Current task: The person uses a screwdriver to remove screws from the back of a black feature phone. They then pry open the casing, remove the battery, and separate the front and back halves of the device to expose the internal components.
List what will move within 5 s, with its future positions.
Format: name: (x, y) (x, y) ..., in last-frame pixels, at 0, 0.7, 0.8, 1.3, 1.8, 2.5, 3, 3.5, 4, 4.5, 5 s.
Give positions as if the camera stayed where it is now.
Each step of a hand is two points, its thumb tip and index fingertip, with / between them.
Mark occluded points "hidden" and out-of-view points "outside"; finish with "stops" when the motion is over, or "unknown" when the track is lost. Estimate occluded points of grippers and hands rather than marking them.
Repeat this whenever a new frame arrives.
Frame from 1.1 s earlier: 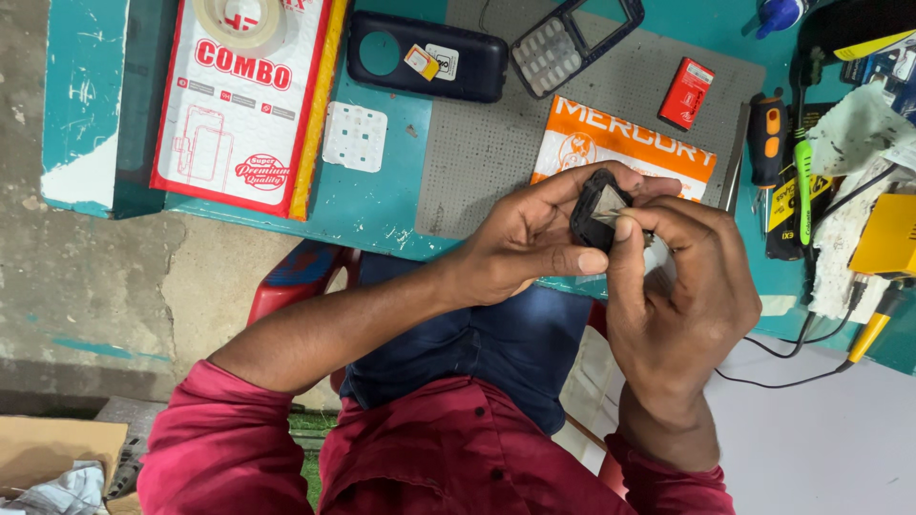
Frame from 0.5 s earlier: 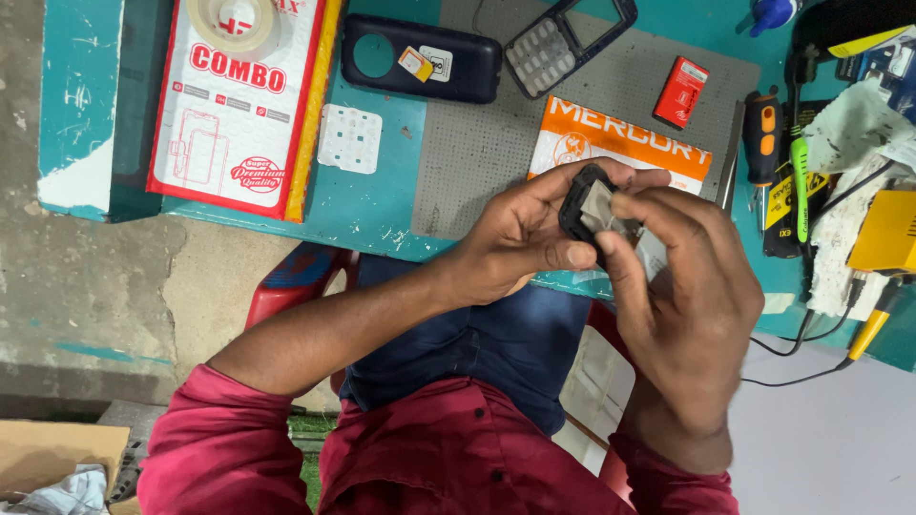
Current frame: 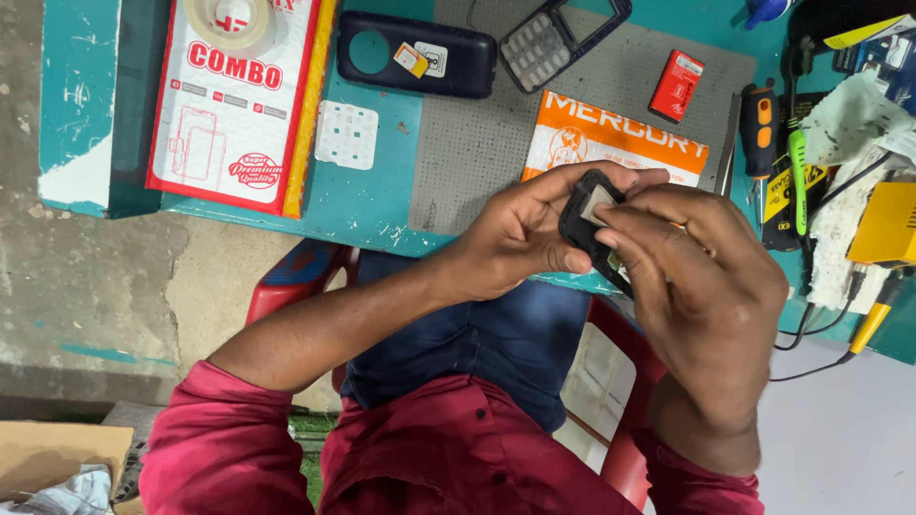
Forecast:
black feature phone body: (601, 226) (599, 221) (600, 223) (599, 224) (598, 233) (603, 238) (602, 238) (600, 239) (600, 237) (599, 238) (610, 249)
left hand: (587, 262)/(620, 183) (591, 260)/(619, 185) (591, 260)/(619, 185) (587, 263)/(616, 188) (593, 270)/(621, 187) (597, 279)/(625, 200) (596, 282)/(622, 203) (597, 281)/(621, 203) (596, 278)/(620, 200) (593, 274)/(618, 197) (590, 266)/(620, 195)
right hand: (598, 238)/(615, 206) (608, 211)/(626, 208) (611, 211)/(627, 208) (617, 206)/(631, 213) (615, 246)/(623, 213) (617, 228)/(633, 216) (621, 214)/(640, 219) (626, 218)/(643, 230) (634, 222)/(646, 235) (636, 223)/(649, 232) (639, 251)/(633, 201)

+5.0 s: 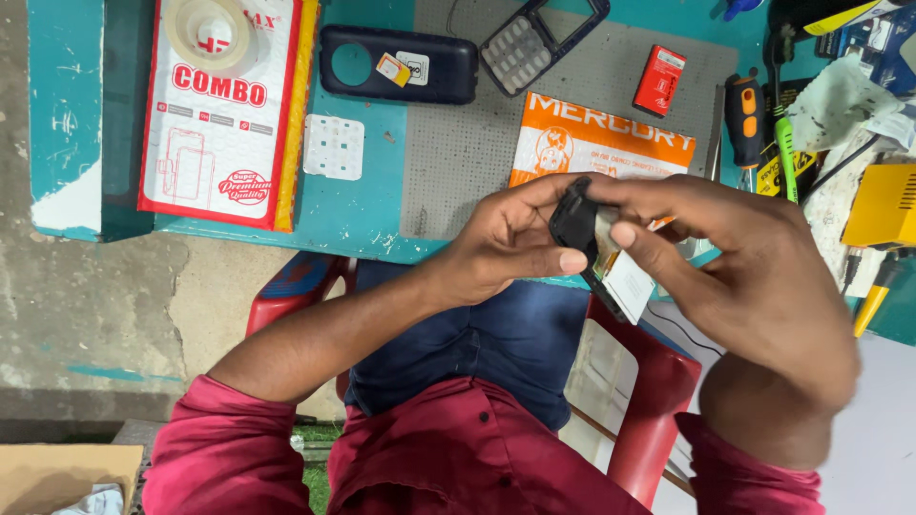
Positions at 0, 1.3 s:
black feature phone body: (594, 243) (552, 220)
left hand: (576, 261)/(603, 189) (536, 169)/(585, 224)
right hand: (621, 243)/(612, 194) (595, 211)/(587, 201)

